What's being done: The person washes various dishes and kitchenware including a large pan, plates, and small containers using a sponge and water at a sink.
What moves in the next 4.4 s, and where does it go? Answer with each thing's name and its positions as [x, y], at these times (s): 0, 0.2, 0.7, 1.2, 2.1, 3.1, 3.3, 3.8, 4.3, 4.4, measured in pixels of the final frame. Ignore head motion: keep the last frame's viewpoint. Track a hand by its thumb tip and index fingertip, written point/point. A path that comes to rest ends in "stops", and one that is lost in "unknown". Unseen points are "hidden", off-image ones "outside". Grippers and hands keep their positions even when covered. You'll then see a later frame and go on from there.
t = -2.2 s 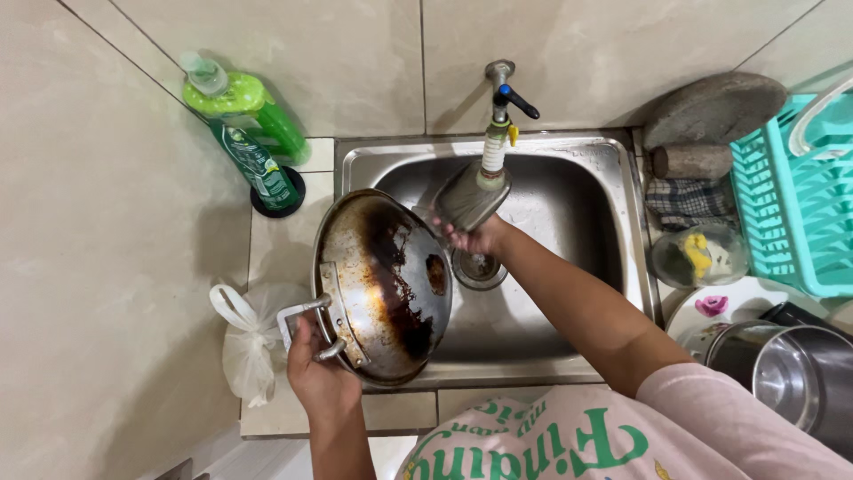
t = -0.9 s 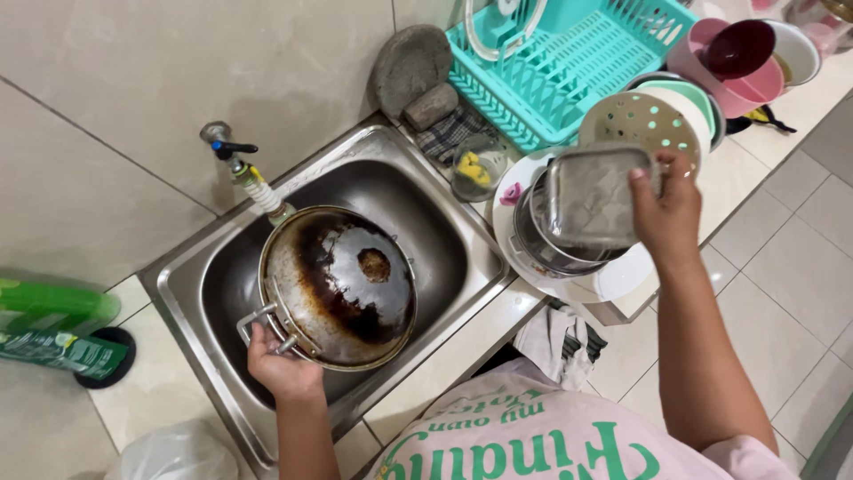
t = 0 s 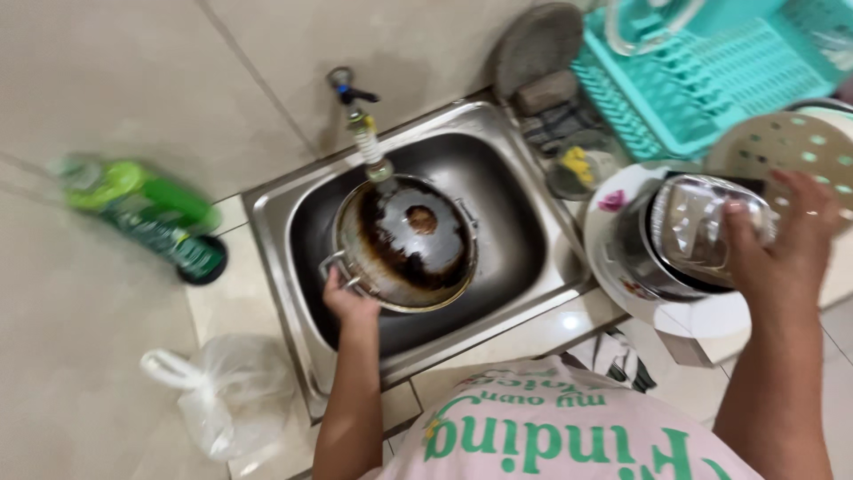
metal wok with burnt underside: [405, 244] [400, 241] [389, 238] [406, 222] [390, 241] [404, 239] [422, 223] [443, 195] [368, 258] [354, 271]
left hand: [332, 268]/[346, 251] [330, 273]/[342, 257] [316, 271]/[329, 255] [337, 249]/[349, 246] [321, 264]/[342, 251] [325, 270]/[334, 263] [342, 246]/[349, 241] [360, 202]/[393, 202] [290, 241]/[299, 227] [301, 257]/[302, 251]
right hand: [733, 209]/[777, 178] [625, 213]/[649, 188] [455, 217]/[459, 216] [472, 189]/[450, 204] [458, 204]/[440, 219] [439, 154]/[433, 156] [469, 133]/[467, 120] [511, 110]/[511, 93] [443, 197]/[431, 202] [412, 212]/[405, 214]

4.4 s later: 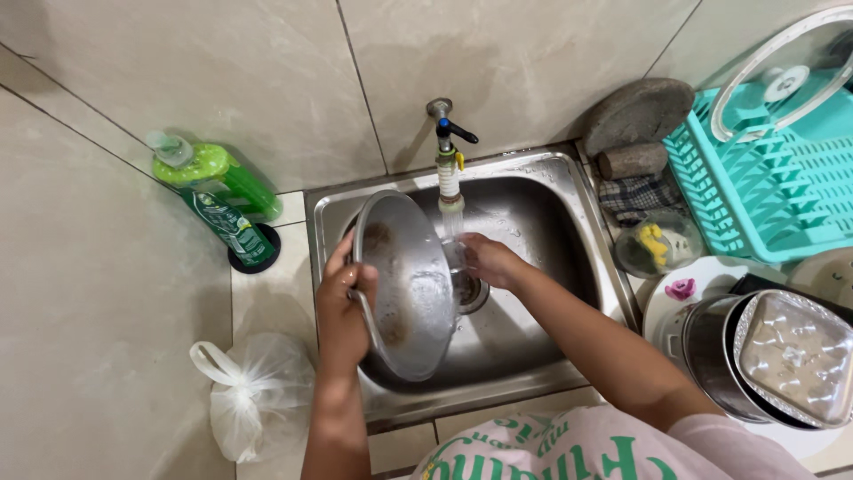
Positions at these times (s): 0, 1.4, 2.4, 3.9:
metal wok with burnt underside: [404, 285] [396, 276] [503, 298] outside
left hand: [369, 265]/[369, 259] [462, 377]/[406, 364] [467, 382]/[409, 335] outside
right hand: [469, 238]/[460, 238] [457, 251]/[456, 231] [501, 230]/[480, 230] outside

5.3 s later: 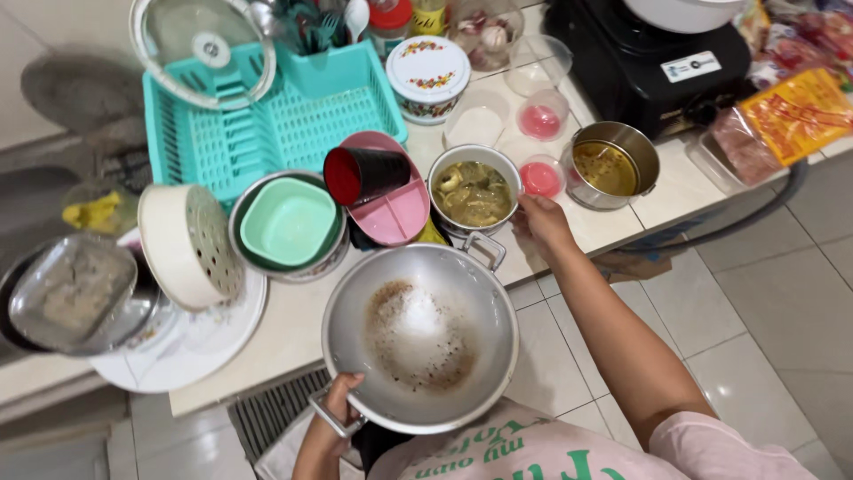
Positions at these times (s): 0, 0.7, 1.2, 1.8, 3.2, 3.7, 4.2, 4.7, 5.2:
metal wok with burnt underside: [420, 337] [441, 326] [440, 321] [438, 324] [400, 327] [359, 376] [356, 353] [361, 328] [253, 415]
white floral pot of soup: [473, 191] [475, 186] [480, 122] [428, 34] stops
pink divided holder with black cup: [380, 188] [380, 188] [380, 188] [380, 188] [458, 151] [451, 168] stops
yellow and black cloth: [431, 233] [431, 233] [431, 233] [431, 233] [431, 233] [379, 189] [375, 112] [338, 308] [294, 337]
left hand: [356, 375]/[373, 379] [374, 361]/[381, 380] [372, 349]/[387, 359] [371, 362]/[388, 368] [336, 382]/[350, 374] [309, 462]/[322, 439] [333, 448]/[329, 420] [356, 440]/[340, 392] outside
right hand: [522, 195]/[515, 203] [519, 185]/[514, 199] [534, 126]/[522, 140] [465, 42]/[461, 62] [500, 170]/[496, 137] [404, 232]/[382, 176] [403, 87]/[395, 55] [325, 355]/[277, 320] [322, 368]/[259, 361]

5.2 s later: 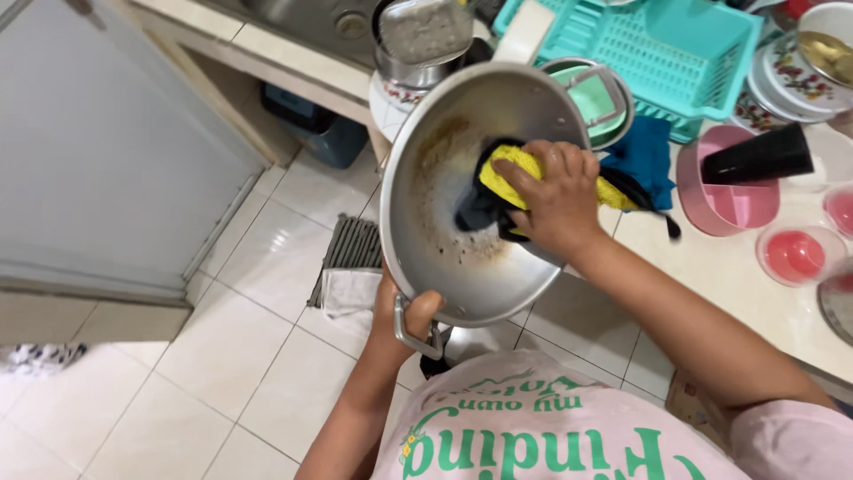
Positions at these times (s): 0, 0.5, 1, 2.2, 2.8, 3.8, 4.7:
metal wok with burnt underside: [482, 195] [393, 249] [493, 299] outside outside outside outside
yellow and black cloth: [520, 184] [422, 249] [603, 335] outside outside outside outside
left hand: [434, 295]/[424, 246] [386, 353]/[378, 319] [524, 413]/[511, 396] outside outside outside outside
right hand: [514, 224]/[492, 175] [444, 270]/[412, 228] [547, 330]/[505, 302] outside outside outside outside

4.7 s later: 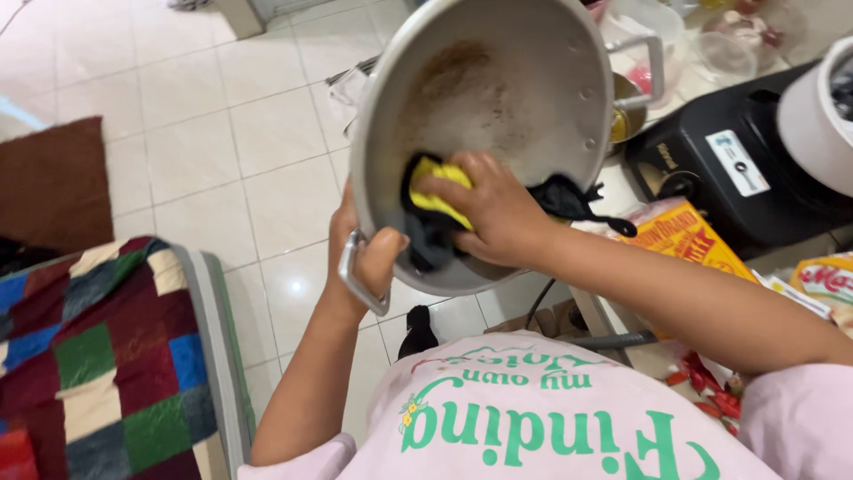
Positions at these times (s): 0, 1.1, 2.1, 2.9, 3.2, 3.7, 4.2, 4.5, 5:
metal wok with burnt underside: [482, 137] [451, 202] [402, 173] [467, 191] [482, 199] [436, 179] [446, 156] [424, 142] [467, 98]
yellow and black cloth: [440, 200] [440, 177] [408, 261] [417, 151] [409, 156] [411, 232] [420, 220] [456, 168] [426, 196]
left hand: [394, 235]/[392, 177] [396, 291]/[389, 247] [363, 267]/[317, 211] [407, 268]/[407, 238] [416, 264]/[401, 212] [379, 250]/[366, 202] [386, 237]/[370, 188] [373, 238]/[365, 199] [396, 219]/[367, 148]
right hand: [459, 235]/[422, 186] [458, 208]/[432, 158] [427, 284]/[399, 248] [424, 175]/[396, 135] [418, 170]/[397, 141] [417, 257]/[393, 213] [437, 232]/[415, 200] [474, 190]/[462, 137] [446, 226]/[422, 178]

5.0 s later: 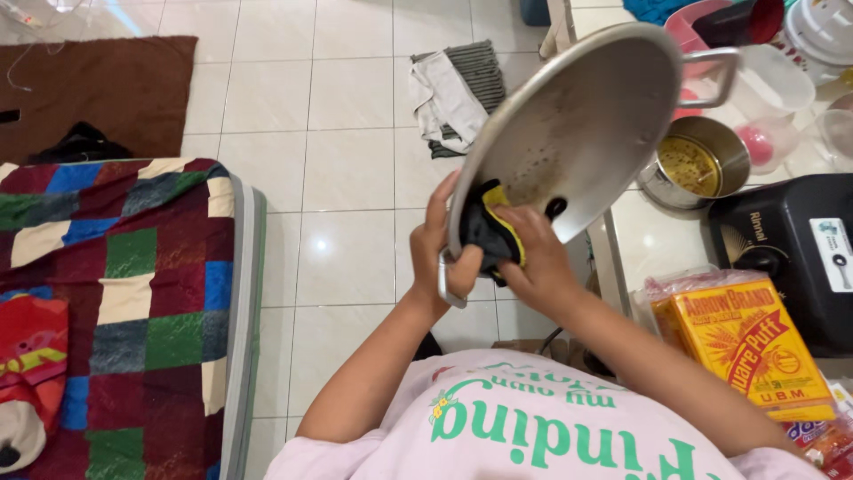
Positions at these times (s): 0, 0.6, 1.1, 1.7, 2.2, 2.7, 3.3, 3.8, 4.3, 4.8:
metal wok with burnt underside: [566, 144] [544, 199] [523, 203] [502, 175] [533, 147] [470, 136] [496, 10] outside outside outside
yellow and black cloth: [494, 228] [523, 156] [538, 131] [457, 243] [673, 135] [619, 83] outside outside outside outside
left hand: [466, 248]/[452, 173] [467, 277]/[457, 207] [452, 274]/[436, 204] [432, 216]/[430, 170] [420, 86]/[427, 55] [376, 59]/[410, 75] [468, 7]/[480, 35] outside outside outside
right hand: [507, 261]/[495, 210] [512, 184]/[524, 136] [523, 155]/[542, 115] [454, 300]/[447, 229] [583, 201]/[579, 160] [589, 108]/[559, 106] outside outside outside outside

